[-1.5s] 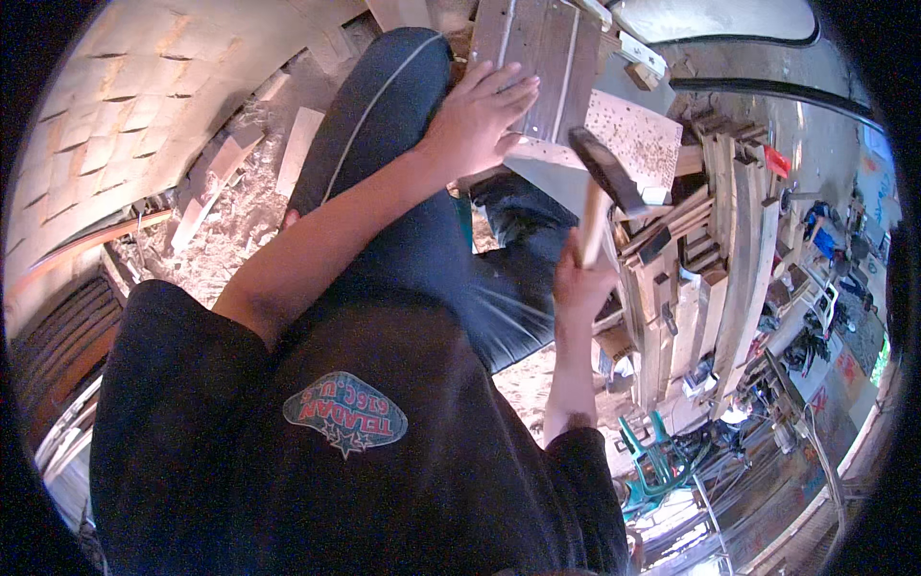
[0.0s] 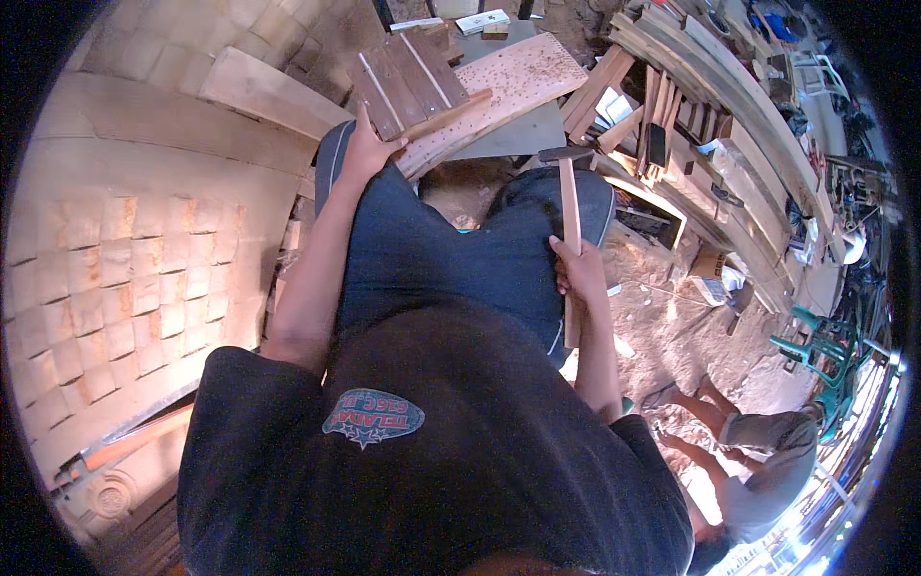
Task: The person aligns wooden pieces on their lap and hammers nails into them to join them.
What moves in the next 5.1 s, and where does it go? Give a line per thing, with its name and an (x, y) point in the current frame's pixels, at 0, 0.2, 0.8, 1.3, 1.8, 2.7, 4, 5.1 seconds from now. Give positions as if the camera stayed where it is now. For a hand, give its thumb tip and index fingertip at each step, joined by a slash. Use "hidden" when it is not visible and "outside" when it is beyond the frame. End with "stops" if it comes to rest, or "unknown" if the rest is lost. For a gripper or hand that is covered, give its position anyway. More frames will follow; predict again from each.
left hand: (405, 141)/(361, 96) (400, 139)/(358, 98) (378, 146)/(355, 102) (374, 120)/(347, 98) (456, 120)/(439, 80) (453, 47)/(445, 44) (456, 36)/(453, 36) (459, 38)/(458, 35)
right hand: (551, 239)/(560, 254) (553, 233)/(560, 248) (554, 230)/(565, 246) (550, 228)/(561, 244) (553, 226)/(565, 242) (555, 221)/(563, 242) stops

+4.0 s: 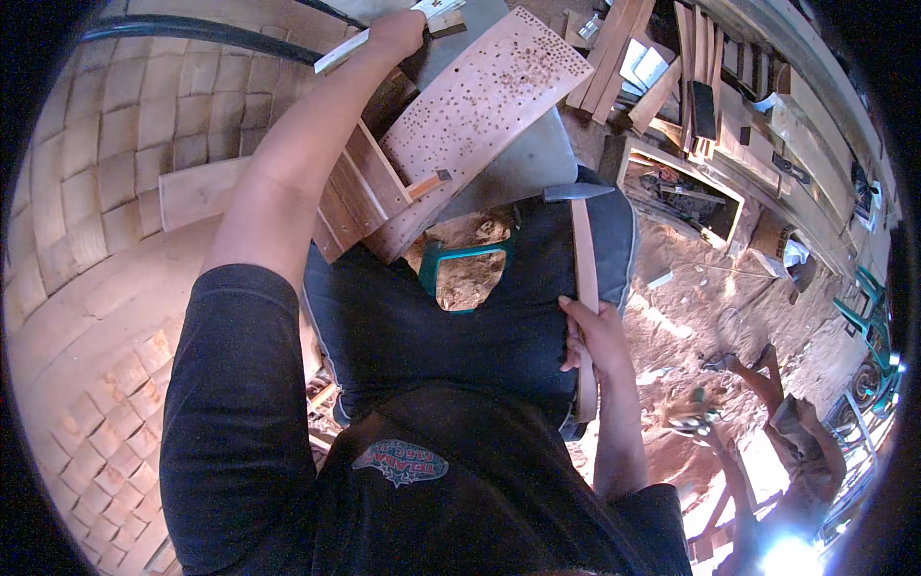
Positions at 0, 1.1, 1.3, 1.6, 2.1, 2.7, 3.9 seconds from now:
small metal nail: hidden hidden hidden hidden hidden (388, 265) (396, 144)
left hand: (410, 32)/(408, 32) (413, 36)/(413, 30) (420, 29)/(407, 26) outside/(376, 12) (367, 237)/(377, 254) (377, 267)/(387, 264) (403, 151)/(403, 132)
right hand: (563, 296)/(575, 326) (561, 297)/(573, 326) (563, 296)/(576, 326) (565, 292)/(578, 323) (559, 284)/(572, 311) (560, 282)/(575, 305) (569, 288)/(582, 313)

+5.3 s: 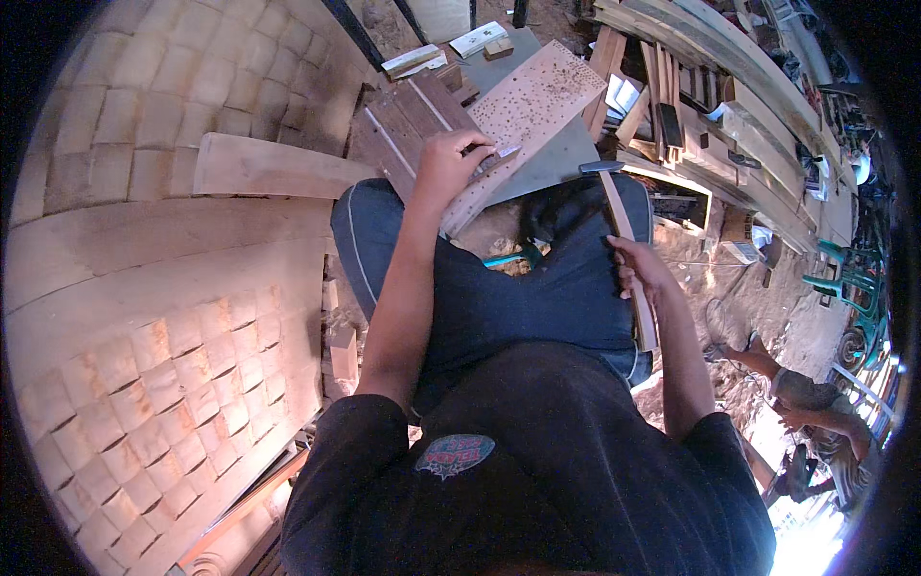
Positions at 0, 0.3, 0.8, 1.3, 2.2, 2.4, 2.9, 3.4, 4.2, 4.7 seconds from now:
hammer with wooden handle: (623, 228) (623, 226) (618, 233) (551, 185) (540, 194) (539, 194) (539, 193) (547, 189) (538, 187) (539, 197)
left hand: (490, 149)/(487, 144) (492, 154)/(488, 149) (489, 154)/(485, 149) (480, 153)/(475, 150) (494, 152)/(485, 149) (495, 152)/(485, 147) (493, 149)/(488, 145) (499, 152)/(493, 147) (470, 180)/(456, 141) (470, 180)/(455, 141)
right hand: (608, 237)/(623, 259) (609, 236)/(622, 257) (604, 243)/(613, 266) (563, 234)/(571, 228) (548, 234)/(562, 236) stops

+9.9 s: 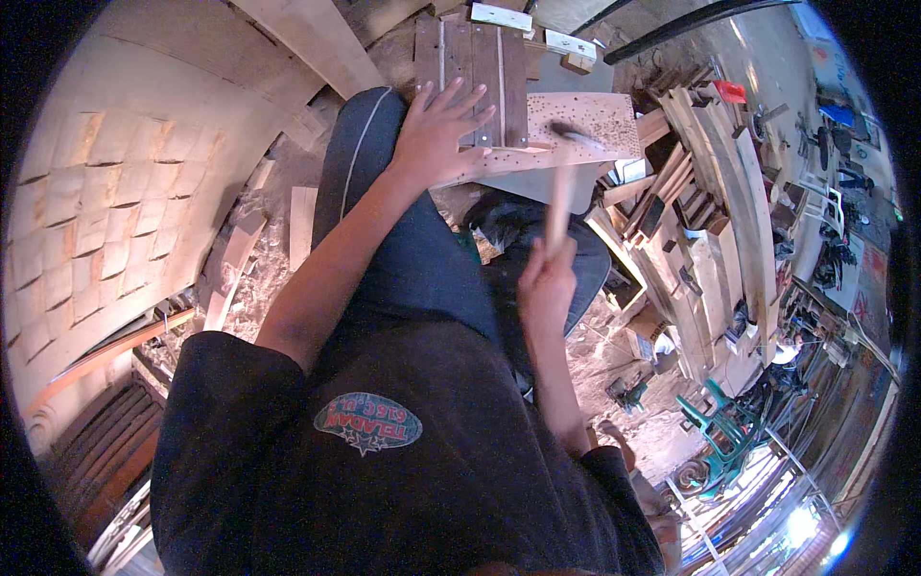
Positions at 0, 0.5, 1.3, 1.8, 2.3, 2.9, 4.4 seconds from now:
hammer with wooden handle: (560, 204) (563, 204) (539, 198) (542, 197) (557, 193) (582, 144) (569, 323)
striped brown wooden stool assembly: (471, 85) (471, 83) (470, 82) (469, 81) (472, 81) (466, 83) (411, 223)
left hand: (479, 150)/(495, 108) (477, 146)/(492, 106) (477, 147)/(491, 108) (479, 147)/(492, 108) (481, 144)/(490, 104) (424, 47)/(426, 60) (511, 196)/(500, 207)
right hand: (543, 238)/(552, 244) (540, 236)/(549, 244) (531, 235)/(541, 244) (538, 235)/(547, 244) (544, 225)/(549, 230) (562, 167)/(586, 159) (510, 352)/(554, 321)

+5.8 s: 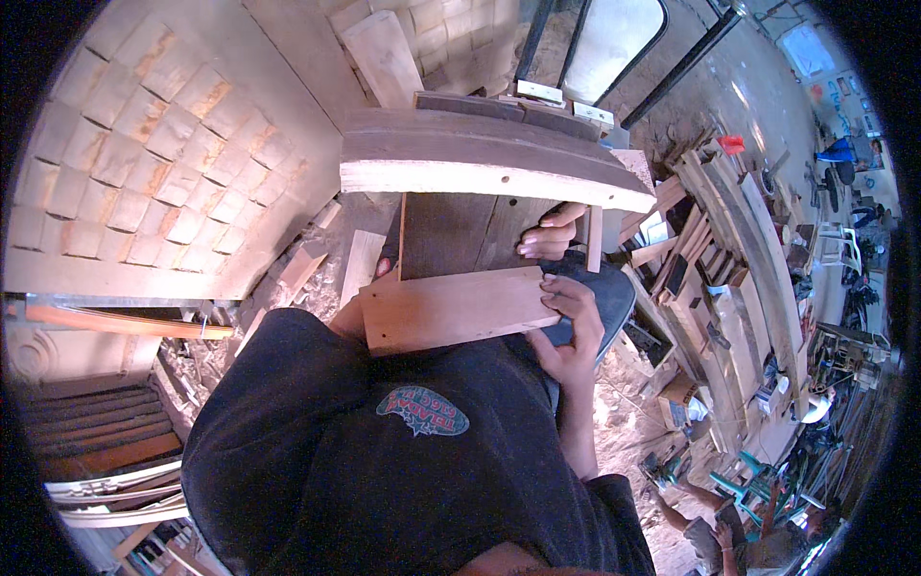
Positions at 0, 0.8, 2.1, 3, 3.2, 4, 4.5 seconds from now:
striped brown wooden stool assembly: (472, 223) (473, 206) (495, 209) (563, 213) (570, 217) (572, 239) (572, 246)
left hand: (543, 188)/(539, 205) (546, 189)/(543, 208) (548, 189)/(551, 214) (510, 128)/(538, 159) (532, 144)/(531, 172) (564, 237)/(555, 196) (570, 240)/(560, 204)
right hand: (526, 325)/(549, 300) (520, 322)/(549, 297) (533, 320)/(573, 296) (692, 359)/(638, 279) (651, 275)/(631, 249) (592, 255)/(609, 249) (602, 255)/(613, 249)

